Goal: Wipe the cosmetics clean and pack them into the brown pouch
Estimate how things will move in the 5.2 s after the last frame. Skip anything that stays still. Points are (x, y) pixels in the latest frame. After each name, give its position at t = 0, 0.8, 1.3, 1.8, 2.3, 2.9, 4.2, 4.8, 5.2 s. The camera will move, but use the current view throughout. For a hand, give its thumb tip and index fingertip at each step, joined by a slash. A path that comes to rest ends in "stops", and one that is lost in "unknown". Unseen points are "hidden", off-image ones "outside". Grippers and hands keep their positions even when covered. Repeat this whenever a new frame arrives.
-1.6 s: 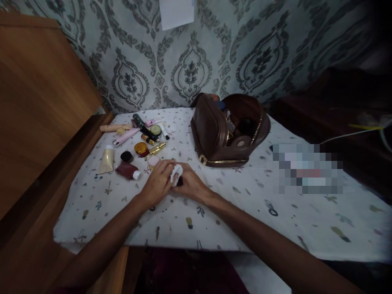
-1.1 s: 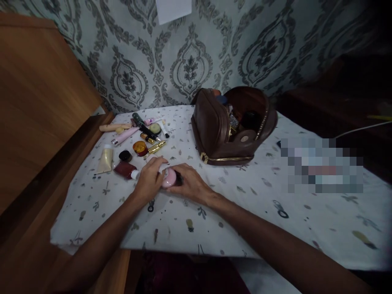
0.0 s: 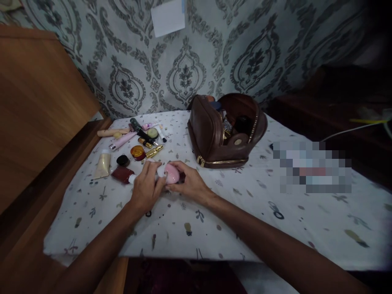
pink cosmetic jar: (173, 174) (168, 182) (174, 186) (176, 185) (178, 186) (180, 187) (176, 188) (175, 193) (176, 194)
white cleaning wipe: (162, 171) (156, 176) (166, 177) (169, 178) (168, 177) (171, 179) (168, 178) stops
left hand: (163, 173)/(163, 165) (163, 170)/(159, 177) (167, 176)/(170, 176) (169, 178)/(172, 177) (171, 177)/(172, 177) (173, 181)/(176, 176) (168, 177)/(172, 176) (168, 175)/(165, 186) (168, 175)/(169, 180)
right hand: (165, 187)/(167, 165) (163, 194)/(164, 174) (172, 199)/(171, 175) (172, 199)/(173, 178) (174, 199)/(173, 172) (177, 195)/(175, 178) (174, 198)/(174, 174) (176, 207)/(172, 183) (174, 210)/(172, 182)

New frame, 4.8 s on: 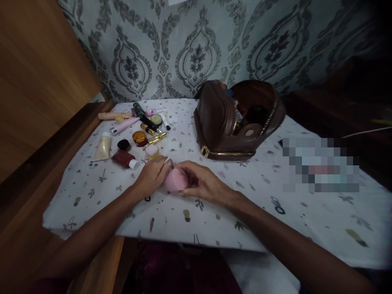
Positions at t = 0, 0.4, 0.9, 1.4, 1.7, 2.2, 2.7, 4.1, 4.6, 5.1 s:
pink cosmetic jar: (176, 180) (177, 180) (179, 180) (178, 177) (182, 173) (178, 171) (179, 174) (180, 162) (184, 163) (257, 84)
white cleaning wipe: (168, 163) (170, 165) (171, 164) (169, 161) (177, 169) (168, 162) (172, 165) (167, 178) (165, 179) (166, 169)
left hand: (171, 161)/(167, 172) (171, 161)/(171, 167) (173, 164)/(177, 160) (170, 161)/(175, 160) (175, 169)/(181, 163) (169, 160)/(172, 161) (170, 166)/(176, 164) (171, 153)/(177, 176) (173, 159)/(170, 169) (166, 154)/(169, 161)
right hand: (177, 193)/(174, 170) (174, 196)/(174, 168) (177, 191)/(172, 170) (173, 189)/(176, 168) (179, 179)/(178, 162) (175, 185)/(177, 160) (177, 186)/(175, 163) (180, 176)/(186, 154) (184, 175)/(183, 155) (256, 96)/(256, 80)

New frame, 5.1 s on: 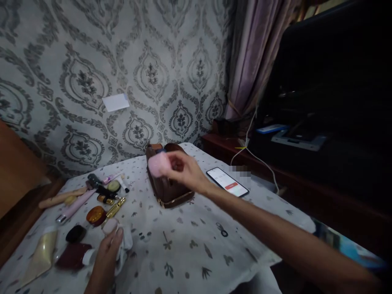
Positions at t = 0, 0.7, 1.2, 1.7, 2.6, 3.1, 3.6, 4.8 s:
pink cosmetic jar: (159, 165) hidden hidden (166, 159) stops
white cleaning wipe: (125, 243) (131, 250) (132, 250) (126, 251) (100, 209) (80, 214) (127, 234) (131, 224)
red jar with gold lid: (96, 216) (96, 216) (96, 216) (96, 216) (94, 217) (92, 217) (138, 231) (140, 237)
left hand: (122, 226)/(129, 231) (126, 231)/(130, 232) (126, 238)/(129, 231) (131, 233)/(131, 235) (103, 209)/(102, 202) (89, 209)/(90, 201) (134, 232)/(137, 220) (130, 222)/(130, 231)
right hand: (160, 173)/(161, 160) (160, 158)/(163, 156) (161, 159)/(164, 155) (154, 175)/(165, 184) (124, 241)/(141, 248) (111, 255)/(110, 257) (127, 251)/(127, 227) (134, 265)/(131, 225)

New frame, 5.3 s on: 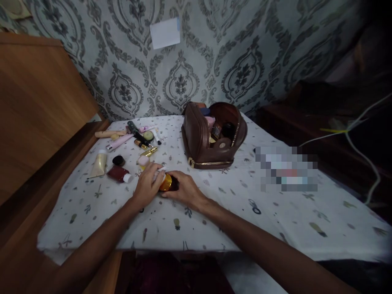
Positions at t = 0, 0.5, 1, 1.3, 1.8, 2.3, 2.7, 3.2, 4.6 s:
white cleaning wipe: (159, 173) (172, 184) (159, 174) (158, 177) (160, 176) (167, 177) (160, 179) (160, 181) (159, 175)
red jar with gold lid: (168, 183) (176, 181) (171, 176) (173, 175) (176, 173) (174, 181) (172, 177) (172, 175) (169, 178)
left hand: (162, 170)/(164, 171) (170, 184)/(177, 183) (162, 173)/(168, 162) (165, 173)/(168, 163) (167, 176)/(168, 169) (168, 177)/(172, 171) (172, 182)/(165, 177) (170, 180)/(163, 183) (156, 174)/(161, 174)
right hand: (161, 196)/(162, 175) (165, 190)/(166, 182) (168, 181)/(165, 169) (166, 186)/(165, 168) (167, 181)/(176, 169) (165, 189)/(170, 176) (170, 184)/(170, 172) (172, 183)/(171, 167) (165, 188)/(166, 169)

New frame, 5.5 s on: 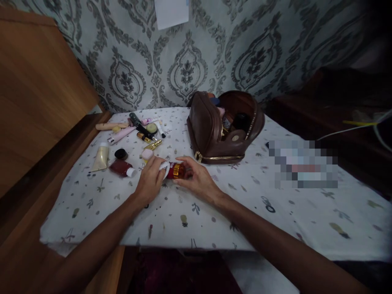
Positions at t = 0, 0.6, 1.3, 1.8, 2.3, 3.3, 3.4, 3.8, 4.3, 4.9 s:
white cleaning wipe: (165, 168) (168, 168) (175, 171) (169, 168) (173, 164) (165, 166) (167, 166) (168, 167) (173, 171) (170, 169)
red jar with gold lid: (176, 171) (177, 171) (184, 169) (179, 170) (179, 170) (177, 168) (180, 168) (180, 167) (184, 168) (181, 166)
left hand: (163, 167)/(168, 165) (170, 165)/(174, 162) (168, 172)/(178, 159) (166, 167)/(171, 159) (171, 169)/(176, 162) (162, 167)/(169, 158) (164, 169)/(172, 158) (165, 170)/(173, 158) (167, 175)/(178, 159) (165, 173)/(175, 158)
right hand: (173, 181)/(174, 163) (175, 180)/(173, 164) (176, 174)/(178, 169) (177, 178)/(174, 162) (178, 177)/(176, 164) (177, 176)/(177, 161) (177, 176)/(177, 160) (176, 174)/(178, 161) (181, 175)/(177, 158) (178, 172)/(177, 159)

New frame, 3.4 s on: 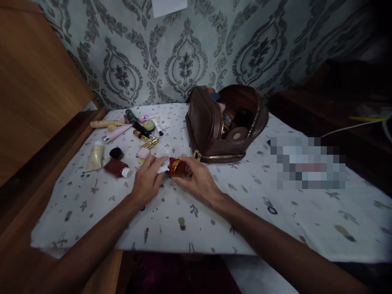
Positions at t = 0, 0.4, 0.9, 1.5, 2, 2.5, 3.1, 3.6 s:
white cleaning wipe: (164, 167) (164, 168) (170, 171) (167, 169) (170, 170) (169, 168) (173, 176) (168, 180)
red jar with gold lid: (177, 167) (177, 167) (182, 167) (179, 165) (181, 165) (181, 164) (176, 159) (180, 161)
left hand: (161, 170)/(169, 158) (161, 170)/(169, 157) (164, 175)/(175, 159) (161, 174)/(172, 157) (162, 176)/(174, 158) (163, 176)/(173, 158) (166, 179)/(180, 163) (167, 183)/(177, 169)
right hand: (174, 176)/(175, 160) (173, 175)/(175, 161) (178, 175)/(174, 157) (174, 173)/(174, 158) (175, 174)/(177, 160) (177, 174)/(176, 156) (178, 163)/(179, 163) (187, 154)/(182, 164)

